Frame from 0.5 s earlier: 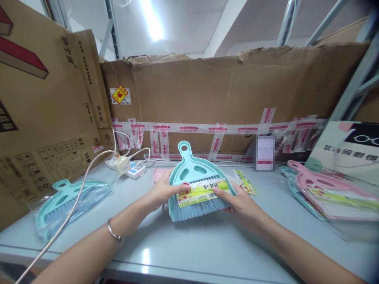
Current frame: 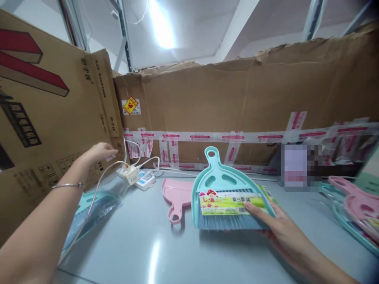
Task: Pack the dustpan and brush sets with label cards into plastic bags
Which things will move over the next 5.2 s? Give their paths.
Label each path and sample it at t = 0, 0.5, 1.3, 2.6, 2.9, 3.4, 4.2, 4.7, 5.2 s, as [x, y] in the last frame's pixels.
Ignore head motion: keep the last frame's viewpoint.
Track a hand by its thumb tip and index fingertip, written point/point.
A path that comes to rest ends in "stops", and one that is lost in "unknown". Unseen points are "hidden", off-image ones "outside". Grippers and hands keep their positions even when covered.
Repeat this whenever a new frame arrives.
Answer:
teal dustpan and brush set: [228, 196] [233, 192] [278, 273] [226, 217] [227, 221] [216, 209] [219, 209] [223, 207] [225, 206]
yellow-green label card: [232, 203] [237, 200] outside [233, 224] [234, 222] [222, 206] [218, 206] [223, 205] [224, 210]
clear plastic bag: hidden hidden [203, 192] [212, 180] [216, 190] [211, 193] [218, 200] [223, 199] [225, 203]
right hand: [244, 203]/[240, 192] [248, 201]/[244, 190] [317, 282]/[287, 258] [251, 226]/[242, 219] [251, 224]/[245, 217] [259, 220]/[258, 228] [247, 217]/[237, 213] [256, 216]/[249, 214] [252, 224]/[246, 220]

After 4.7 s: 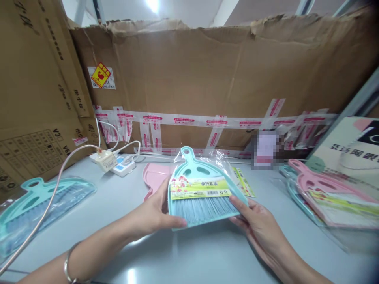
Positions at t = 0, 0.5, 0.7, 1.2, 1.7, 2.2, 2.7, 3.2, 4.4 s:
teal dustpan and brush set: [200, 189] [202, 188] [207, 188] [211, 206] [213, 210] [207, 198] [207, 198] [205, 198] [349, 189]
yellow-green label card: [200, 188] [200, 192] [205, 190] [212, 205] [211, 212] [204, 202] [204, 203] [203, 202] [352, 199]
clear plastic bag: [200, 181] [202, 186] [207, 188] [212, 207] [212, 210] [207, 198] [206, 198] [205, 198] [351, 192]
left hand: [189, 224]/[185, 174] [189, 205]/[178, 177] [195, 209]/[182, 177] [175, 228]/[188, 213] [188, 242]/[198, 232] [185, 209]/[176, 220] [185, 203]/[174, 190] [186, 199]/[181, 188] [145, 213]/[151, 196]
right hand: [229, 195]/[222, 194] [224, 203]/[219, 199] [227, 202]/[231, 214] [241, 209]/[251, 240] [260, 270]/[250, 248] [236, 215]/[241, 224] [231, 209]/[240, 208] [228, 205]/[233, 193] outside

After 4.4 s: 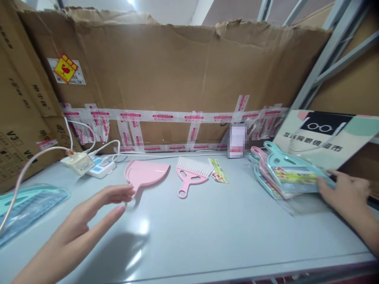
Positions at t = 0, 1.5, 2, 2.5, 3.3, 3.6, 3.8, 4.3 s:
pink dustpan: [145, 174] [145, 174] [145, 174] [116, 149] [180, 171] [159, 178] [160, 180] [158, 176]
pink brush with white bristles: [192, 174] [192, 174] [192, 174] [192, 174] [194, 173] [194, 172] [194, 172] [211, 127]
left hand: [119, 210]/[127, 193] [107, 196]/[117, 195] [132, 201]/[128, 195] [84, 142]/[79, 121] [166, 164]/[169, 157] [148, 168]/[152, 160] [148, 170]/[152, 162] [146, 167]/[150, 161]

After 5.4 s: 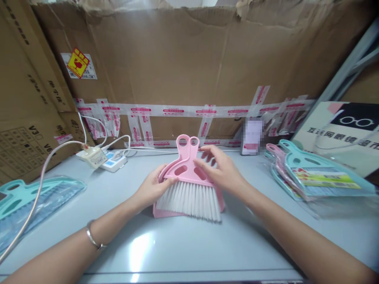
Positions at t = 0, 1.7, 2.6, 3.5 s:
pink dustpan: [182, 185] [185, 180] [177, 171] [184, 174]
pink brush with white bristles: [191, 181] [186, 179] [178, 170] [184, 173]
yellow-green label card: hidden [232, 169] [183, 174] [186, 179]
left hand: [179, 175]/[178, 166] [177, 172]/[176, 165] [171, 165]/[167, 160] [179, 177]/[174, 163]
right hand: [196, 160]/[198, 156] [224, 164]/[231, 161] [184, 173]/[182, 169] [207, 155]/[215, 149]

